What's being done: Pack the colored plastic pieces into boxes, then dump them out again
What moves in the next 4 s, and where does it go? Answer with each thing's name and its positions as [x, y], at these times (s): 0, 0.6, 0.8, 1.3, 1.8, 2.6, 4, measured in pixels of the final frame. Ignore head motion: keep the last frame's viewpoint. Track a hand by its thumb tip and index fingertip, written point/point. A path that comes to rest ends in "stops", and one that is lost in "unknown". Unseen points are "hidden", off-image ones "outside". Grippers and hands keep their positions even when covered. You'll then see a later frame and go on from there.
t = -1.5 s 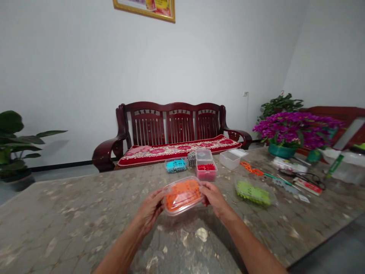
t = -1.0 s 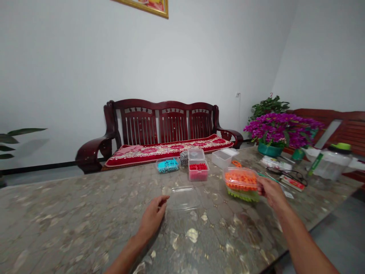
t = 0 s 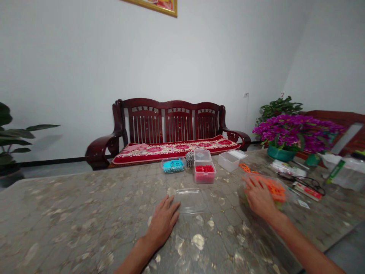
clear plastic lid: [189, 202] [189, 202] [189, 202] [189, 202] [189, 202] [189, 202] [215, 189]
hinged box of red pieces: [205, 171] [205, 171] [205, 171] [205, 171] [203, 172] [201, 177] hidden
left hand: [174, 212]/[179, 204] [163, 176]/[169, 168] [162, 175]/[169, 169] [163, 174]/[168, 170] [169, 178]/[170, 171] [188, 177]/[188, 176] unknown
right hand: [249, 195]/[245, 194] [198, 215]/[192, 204] [198, 215]/[192, 207] [198, 215]/[192, 207] [212, 179]/[207, 172] [208, 182]/[205, 185] [215, 197]/[214, 192]

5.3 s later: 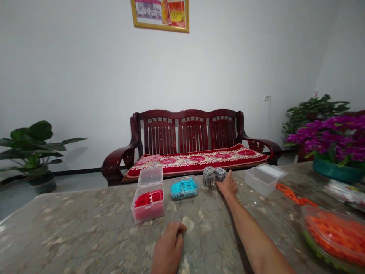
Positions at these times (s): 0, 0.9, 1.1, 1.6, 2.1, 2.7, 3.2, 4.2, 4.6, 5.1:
clear plastic lid: [261, 218] [261, 218] [261, 218] [261, 218] [261, 218] [278, 223] [269, 209] stops
short stack of gray pieces: [220, 175] [225, 185] [227, 193] [224, 210] [229, 226] [229, 226] [229, 226] [248, 220] [250, 222] [249, 224]
right hand: [217, 180]/[231, 171] [224, 192]/[231, 185] [227, 202]/[234, 192] [226, 222]/[231, 203] [231, 244]/[236, 214] [268, 232]/[261, 221] [258, 230]/[254, 204] [248, 231]/[255, 210] [252, 232]/[259, 213] [215, 228]/[214, 208]

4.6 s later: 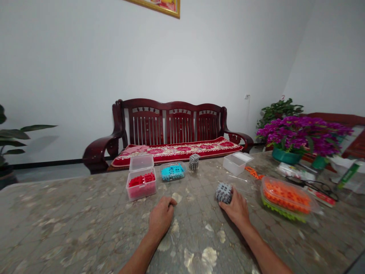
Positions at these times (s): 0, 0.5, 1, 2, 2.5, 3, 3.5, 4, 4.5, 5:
clear hinged box with white lid: [236, 163] [236, 163] [236, 163] [236, 163] [236, 163] [236, 163] [236, 163] [230, 152] [155, 223] [159, 224]
tall stack of gray pieces: [194, 162] [194, 162] [194, 162] [194, 176] [194, 194] [194, 199] stops
left hand: [168, 207]/[175, 205] [168, 207]/[175, 205] [168, 208]/[175, 207] [165, 205]/[172, 200] [166, 204]/[172, 200] [166, 204]/[172, 200] [166, 204]/[172, 201] [166, 202]/[171, 199] [122, 213]/[131, 196] [146, 231]/[151, 208]
right hand: [224, 200]/[231, 187] [198, 199]/[197, 186] [191, 170]/[203, 162] [193, 184]/[202, 175] [192, 206]/[200, 188] [206, 214]/[206, 193] [234, 170]/[232, 160] [236, 162]/[231, 159] [177, 229]/[168, 236] [198, 201]/[197, 191]

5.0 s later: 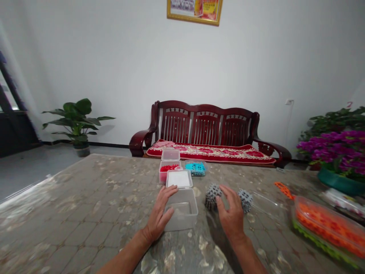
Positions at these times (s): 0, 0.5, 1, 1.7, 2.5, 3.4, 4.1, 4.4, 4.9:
clear hinged box with white lid: [181, 207] [181, 206] [181, 207] [181, 207] [182, 208] [182, 208] [183, 208] [183, 208] [190, 216]
flat gray plastic piece: hidden hidden hidden [215, 192] [213, 261] [197, 207] [175, 210] [175, 210] hidden
flat gray plastic piece: hidden hidden hidden hidden hidden hidden hidden [214, 192] [187, 213]
right hand: [218, 198]/[217, 189] [217, 194]/[219, 185] [219, 194]/[218, 191] [215, 195]/[217, 185] [214, 268]/[203, 238] [202, 213]/[193, 194] [215, 199]/[215, 186] [217, 199]/[216, 188] [195, 217]/[189, 205]

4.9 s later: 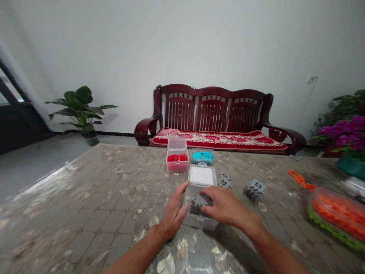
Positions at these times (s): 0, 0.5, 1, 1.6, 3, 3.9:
flat gray plastic piece: hidden hidden [225, 182] [205, 208] hidden hidden
left hand: [186, 204]/[188, 183] [187, 205]/[189, 185] [187, 205]/[190, 185] [191, 212]/[192, 185] [193, 214]/[193, 186] [197, 219]/[195, 189]
right hand: [205, 207]/[199, 194] [222, 191]/[213, 185] [228, 188]/[224, 176] [220, 198]/[211, 187] [224, 191]/[219, 173] [224, 194]/[218, 175]

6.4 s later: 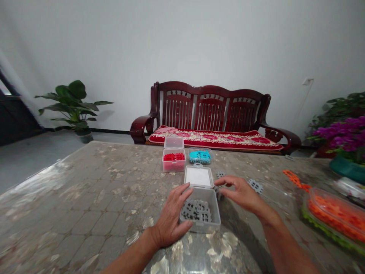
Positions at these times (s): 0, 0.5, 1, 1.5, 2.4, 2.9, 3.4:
flat gray plastic piece: hidden hidden [225, 181] [202, 209] hidden hidden hidden
right hand: [221, 191]/[213, 186] [220, 191]/[218, 180] [222, 189]/[219, 173] [216, 206]/[201, 195] [224, 191]/[218, 175] [213, 192]/[205, 186] [220, 194]/[217, 181]

